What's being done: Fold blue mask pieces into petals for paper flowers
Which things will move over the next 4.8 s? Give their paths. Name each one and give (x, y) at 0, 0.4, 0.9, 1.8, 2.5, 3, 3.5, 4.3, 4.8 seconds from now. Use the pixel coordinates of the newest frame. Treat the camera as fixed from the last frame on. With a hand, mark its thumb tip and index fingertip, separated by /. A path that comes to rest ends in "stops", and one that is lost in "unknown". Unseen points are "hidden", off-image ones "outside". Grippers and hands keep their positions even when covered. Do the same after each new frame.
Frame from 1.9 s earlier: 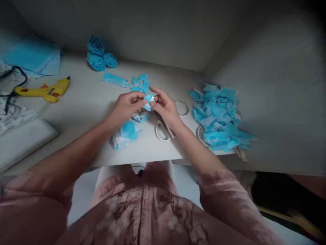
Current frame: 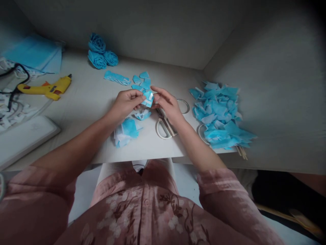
small folded blue mask petal: (148, 99) (150, 100) (129, 87) (120, 94) (120, 94) (120, 94) (120, 94) (118, 93) (152, 84)
left hand: (147, 98)/(144, 100) (149, 99)/(147, 97) (125, 86)/(128, 84) (111, 88)/(117, 85) (111, 88)/(118, 85) (112, 88)/(118, 84) (111, 88)/(117, 85) stops
right hand: (154, 95)/(149, 88) (152, 99)/(150, 89) (165, 90)/(166, 83) (167, 91)/(165, 83) (168, 94)/(167, 84) (165, 113)/(165, 105) (169, 126)/(172, 114) (122, 88)/(122, 91) (162, 81)/(157, 83)

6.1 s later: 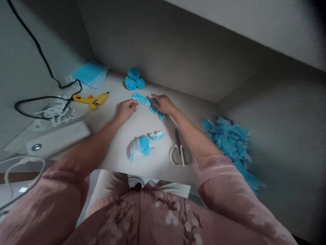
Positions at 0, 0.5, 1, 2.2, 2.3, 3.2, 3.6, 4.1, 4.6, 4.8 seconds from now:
blue and white square mask piece: (156, 135) (156, 135) (156, 135) (156, 119) (156, 119) (156, 125) (157, 125) (157, 125) (159, 123) (160, 120)
left hand: (135, 105)/(138, 105) (132, 102)/(137, 101) (135, 106)/(139, 102) (154, 120)/(151, 122) (154, 120)/(152, 121) (157, 121)/(153, 121) (156, 121)/(153, 121) (155, 119)/(153, 120) (160, 126)/(152, 128) (157, 125)/(151, 127)
right hand: (154, 103)/(151, 95) (144, 101)/(142, 87) (169, 129)/(166, 119) (168, 119)/(167, 113) (166, 120)/(165, 112) (162, 123)/(160, 114) (166, 120)/(164, 111) (162, 121)/(162, 126) (165, 120)/(163, 125) (168, 119)/(165, 118)

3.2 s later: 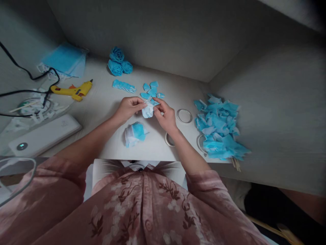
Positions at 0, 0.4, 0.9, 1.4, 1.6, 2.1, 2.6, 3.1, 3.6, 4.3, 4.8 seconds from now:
left hand: (148, 105)/(144, 107) (147, 106)/(144, 106) (146, 103)/(144, 105) (151, 111)/(145, 113) (149, 110)/(143, 113) (147, 102)/(143, 110) (149, 107)/(146, 109) (148, 104)/(144, 105) (148, 102)/(144, 104) (150, 107)/(145, 108) (148, 108)/(145, 110)
right hand: (154, 108)/(151, 99) (157, 103)/(155, 95) (153, 105)/(154, 110) (156, 104)/(155, 109) (159, 102)/(156, 102) (151, 110)/(150, 110) (153, 107)/(153, 109) (155, 104)/(154, 107) (158, 101)/(157, 106) (159, 102)/(151, 102) (151, 107)/(153, 112)

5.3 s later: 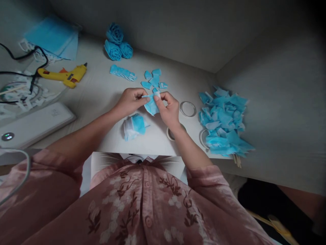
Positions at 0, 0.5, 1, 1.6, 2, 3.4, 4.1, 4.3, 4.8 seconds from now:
blue and white square mask piece: (152, 103) (154, 102) (154, 103) (153, 106) (155, 105) (156, 101) (158, 101) (162, 98) (163, 98)
left hand: (150, 99)/(145, 102) (150, 96)/(146, 100) (150, 95)/(149, 96) (149, 99)/(149, 101) (149, 100)/(149, 102) (149, 87)/(148, 96) (146, 91)/(143, 93) (144, 87)/(141, 91) (141, 79)/(137, 90)
right hand: (155, 95)/(156, 102) (160, 91)/(158, 101) (157, 93)/(158, 101) (153, 96)/(155, 103) (155, 95)/(156, 101) (163, 90)/(155, 88) (159, 95)/(156, 87) (164, 91)/(162, 84) (164, 91)/(162, 86)

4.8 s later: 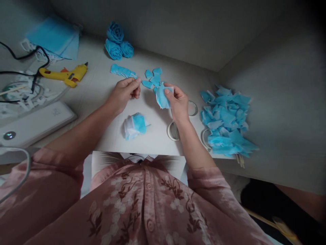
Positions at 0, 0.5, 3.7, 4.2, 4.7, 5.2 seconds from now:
blue and white square mask piece: (164, 97) (164, 96) (163, 96) (163, 96) (157, 100) (155, 91)
left hand: (142, 78)/(137, 89) (144, 87)/(141, 86) unknown
right hand: (165, 89)/(163, 85) (166, 88)/(163, 85) (165, 88)/(162, 86) (166, 87)/(161, 86) (159, 93)/(157, 86) (171, 84)/(166, 81)

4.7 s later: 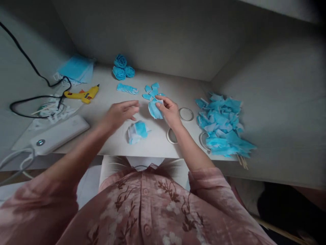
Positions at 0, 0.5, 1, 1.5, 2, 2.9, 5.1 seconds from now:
blue and white square mask piece: (155, 109) (153, 101) (148, 99) (151, 101) stops
right hand: (156, 103)/(154, 97) (165, 95)/(162, 93) (157, 100)/(154, 107) (155, 102)/(157, 107) (158, 100)/(159, 98) (157, 102)/(156, 98) (151, 105)/(153, 94)

